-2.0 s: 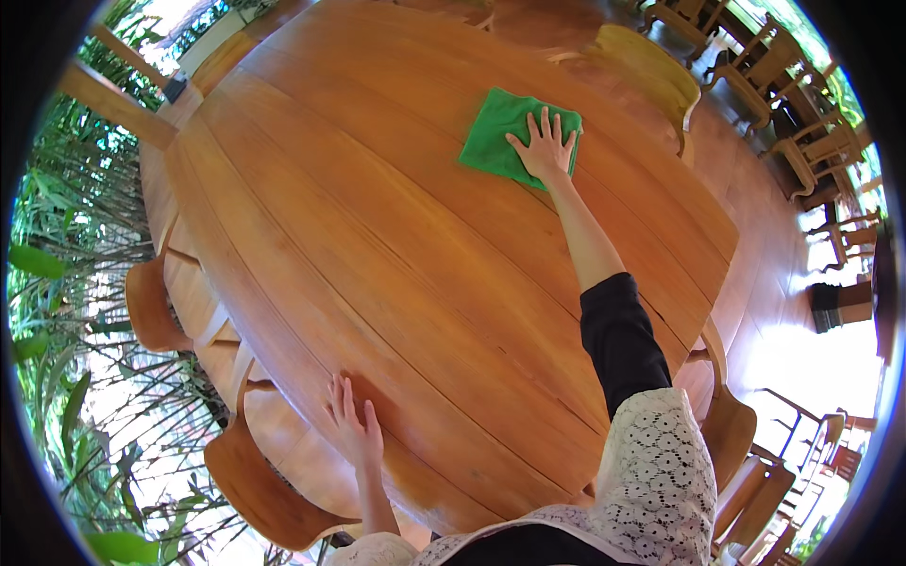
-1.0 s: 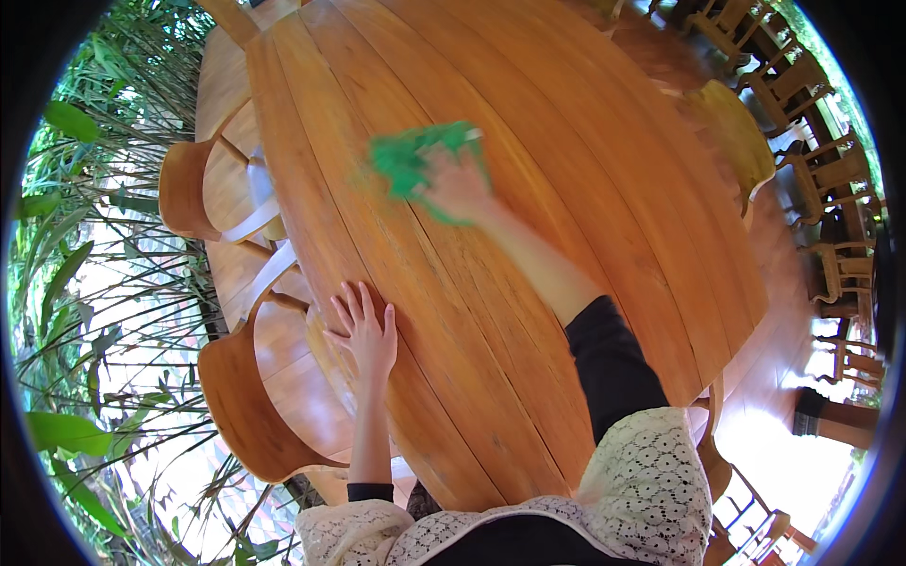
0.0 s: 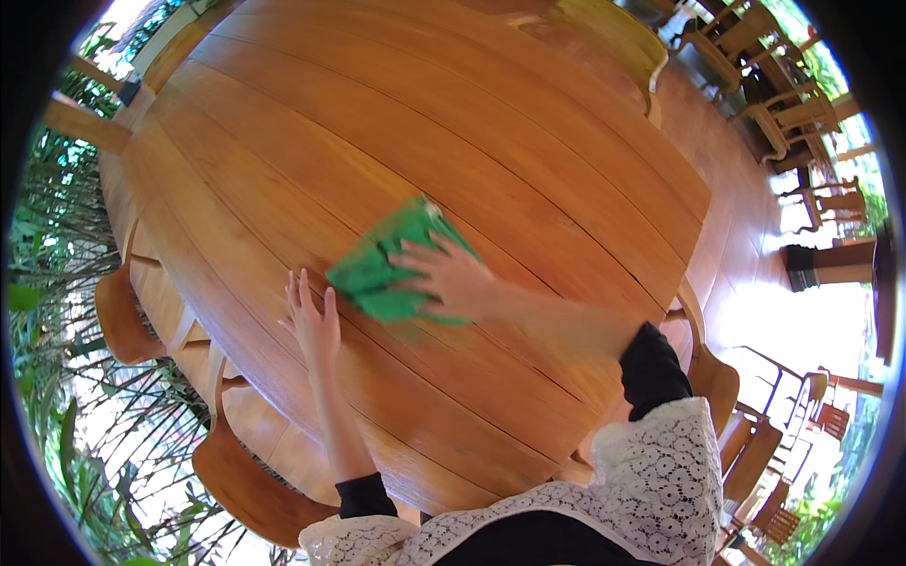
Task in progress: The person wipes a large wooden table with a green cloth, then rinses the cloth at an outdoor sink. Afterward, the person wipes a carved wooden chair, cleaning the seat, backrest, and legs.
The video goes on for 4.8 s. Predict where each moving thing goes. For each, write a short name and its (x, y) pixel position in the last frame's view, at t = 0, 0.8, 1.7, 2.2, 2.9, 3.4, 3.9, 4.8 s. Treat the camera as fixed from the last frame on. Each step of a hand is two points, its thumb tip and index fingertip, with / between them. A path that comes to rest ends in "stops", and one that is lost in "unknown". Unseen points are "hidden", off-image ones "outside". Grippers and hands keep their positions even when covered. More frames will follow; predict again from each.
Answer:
green cloth: (406, 266) (645, 189) (497, 413) (457, 449) (432, 483) (318, 550) (270, 540) (177, 434)
left hand: (331, 290)/(304, 269) (455, 375)/(445, 341) (472, 448)/(443, 416) (430, 465)/(420, 449) (390, 493)/(394, 472) (298, 555)/(292, 538) (266, 551)/(244, 529) (170, 432)/(158, 404)
right hand: (421, 308)/(397, 281) (619, 184)/(637, 173) (488, 440)/(490, 411) (438, 492)/(441, 457) (460, 470)/(467, 455) (327, 544)/(324, 530) (263, 535)/(258, 511) (189, 444)/(181, 424)

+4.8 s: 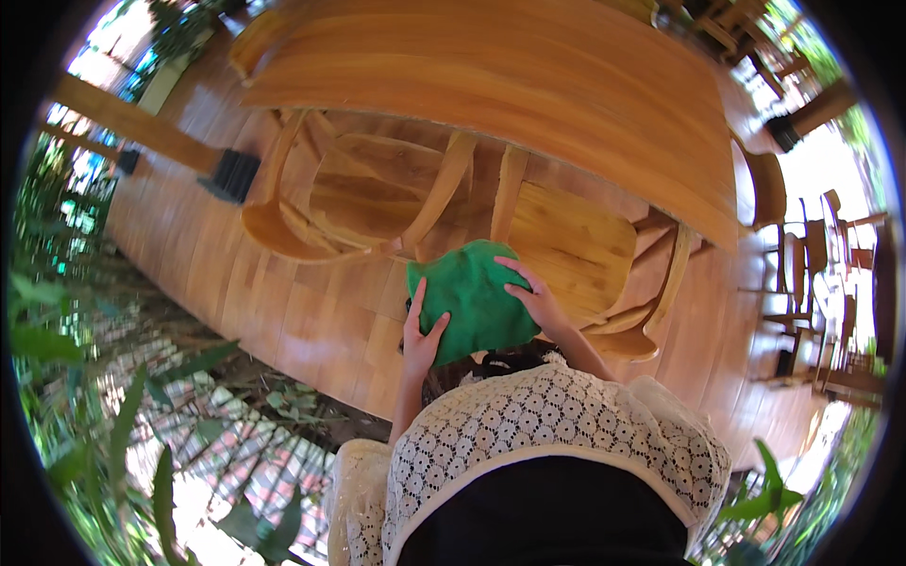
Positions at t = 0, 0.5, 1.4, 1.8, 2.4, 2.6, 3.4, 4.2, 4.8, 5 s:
green cloth: (473, 300) (474, 255) (504, 106) (514, 87) (491, 137) (494, 127) (529, 42) (495, 134) (409, 106) (471, 130)
left hand: (447, 316)/(424, 281) (449, 249)/(450, 209) (496, 123)/(496, 104) (502, 97)/(504, 77) (477, 159)/(478, 134) (483, 144)/(483, 121) (522, 47)/(519, 33) (478, 158)/(481, 135) (396, 126)/(395, 107) (456, 145)/(462, 124)
right hand: (507, 290)/(497, 264) (510, 266)/(519, 239) (505, 125)/(516, 106) (513, 90)/(528, 76) (482, 145)/(492, 122) (489, 129)/(498, 110) (525, 39)/(531, 28) (483, 142)/(498, 120) (400, 115)/(408, 94) (466, 141)/(477, 119)

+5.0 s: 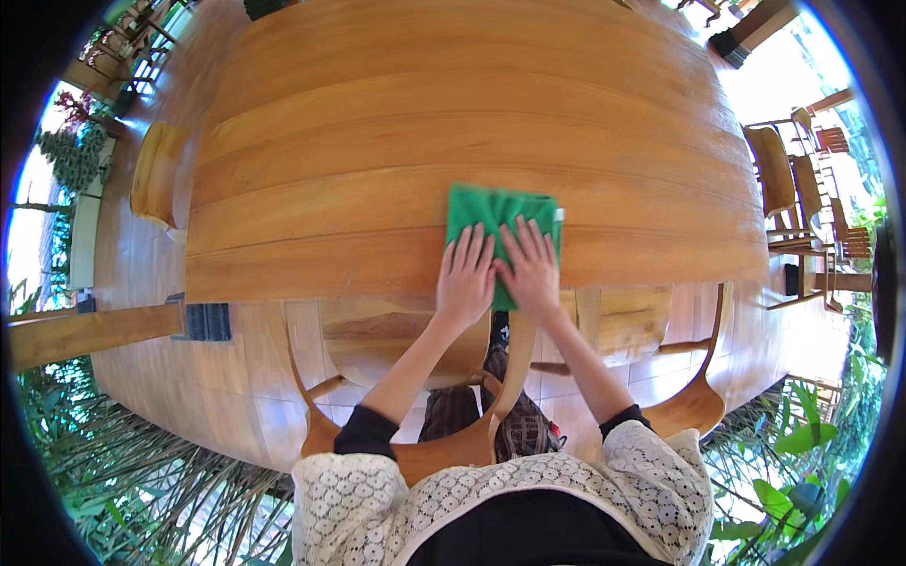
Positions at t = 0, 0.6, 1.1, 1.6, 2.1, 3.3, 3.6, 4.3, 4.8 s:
green cloth: (503, 243) (360, 222) (314, 230) (252, 256) (297, 242) (239, 203) (246, 152) (270, 62) (260, 99)
left hand: (491, 269)/(488, 237) (345, 249)/(334, 224) (304, 243)/(292, 222) (251, 273)/(241, 254) (287, 249)/(283, 224) (235, 217)/(234, 195) unknown
right hand: (500, 260)/(507, 226) (345, 235)/(348, 201) (306, 233)/(301, 207) (250, 270)/(244, 247) (293, 241)/(296, 215) unknown

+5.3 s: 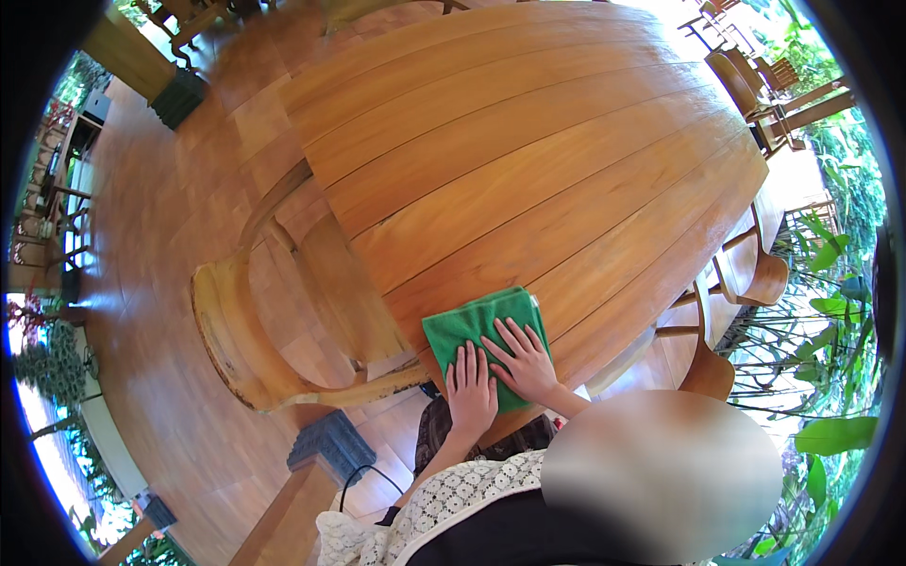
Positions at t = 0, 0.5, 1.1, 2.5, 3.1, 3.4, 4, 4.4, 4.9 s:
green cloth: (488, 348) (413, 155) (405, 122) (545, 281) (501, 243) (592, 218) (415, 250) (596, 183) (506, 331)
left hand: (493, 380)/(480, 352) (417, 170)/(400, 150) (401, 138)/(388, 117) (541, 312)/(538, 281) (452, 263)/(457, 241) (398, 293)/(381, 269) (372, 294)/(343, 279) (398, 303)/(366, 280) (415, 390)/(397, 360)
right hand: (494, 368)/(486, 339) (418, 158)/(406, 136) (404, 128)/(399, 107) (554, 302)/(555, 274) (475, 288)/(487, 236) (571, 244)/(592, 203) (402, 294)/(392, 263) (576, 186)/(587, 171) (477, 345)/(489, 324)

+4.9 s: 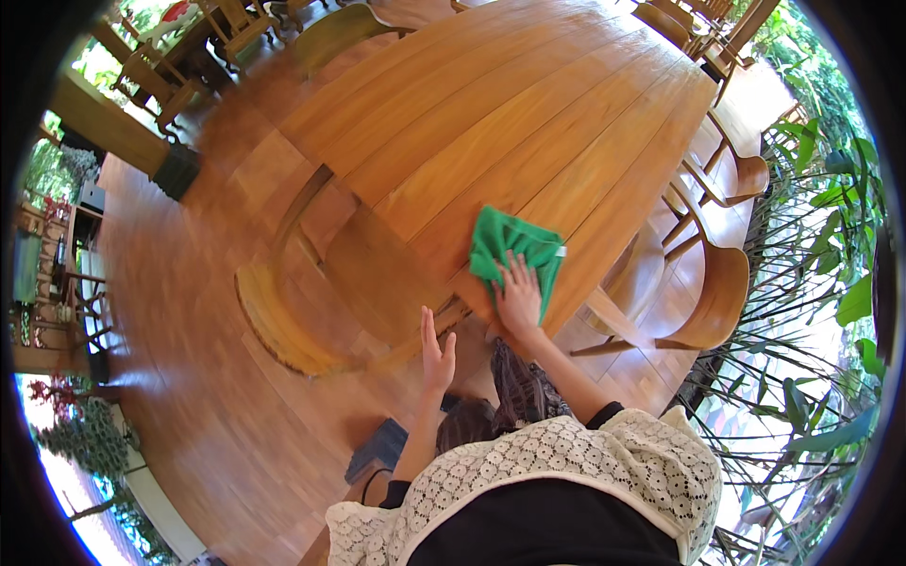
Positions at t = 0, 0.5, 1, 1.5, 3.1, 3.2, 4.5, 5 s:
green cloth: (517, 259) (381, 366) (295, 357) (238, 295) (386, 89) (390, 86) (357, 109) (346, 125)
left hand: (451, 335)/(428, 309) (353, 380)/(321, 368) (263, 368)/(264, 351) (209, 293)/(210, 275) (334, 118)/(346, 110) (335, 118)/(347, 109) (338, 96)/(350, 97) (331, 126)/(347, 116)
right hand: (495, 279)/(500, 257) (396, 338)/(373, 352) (307, 328)/(294, 332) (260, 275)/(250, 273) (370, 91)/(382, 78) (375, 87)/(387, 74) (335, 115)/(349, 102) (320, 137)/(334, 123)

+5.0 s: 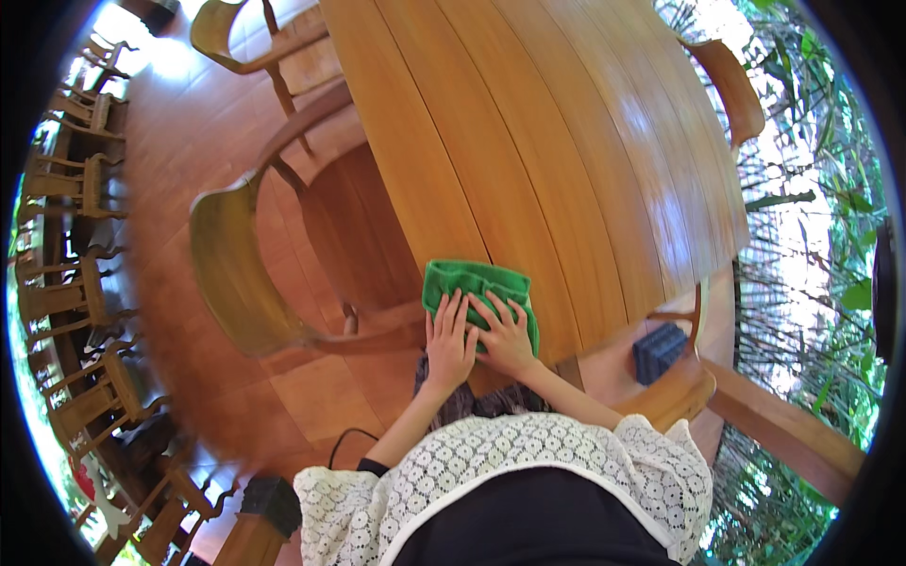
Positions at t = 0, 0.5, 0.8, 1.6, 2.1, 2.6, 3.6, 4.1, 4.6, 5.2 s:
green cloth: (478, 304) (425, 173) (397, 94) (550, 282) (504, 279) (467, 340) (219, 378) (115, 280) (111, 182) (111, 90)
left hand: (474, 328)/(464, 298) (419, 187)/(401, 162) (387, 98)/(377, 80) (493, 285)/(495, 261) (447, 304)/(425, 278) (434, 354)/(431, 337) (204, 388)/(204, 371) (100, 289)/(102, 280) (98, 180)/(104, 174) (101, 94)/(106, 93)
right hand: (472, 346)/(462, 320) (424, 209)/(414, 184) (390, 116)/(386, 94) (541, 311)/(544, 276) (485, 318)/(486, 285) (465, 374)/(450, 358) (222, 362)/(222, 357) (123, 250)/(124, 261) (120, 154)/(122, 158) (111, 76)/(116, 82)

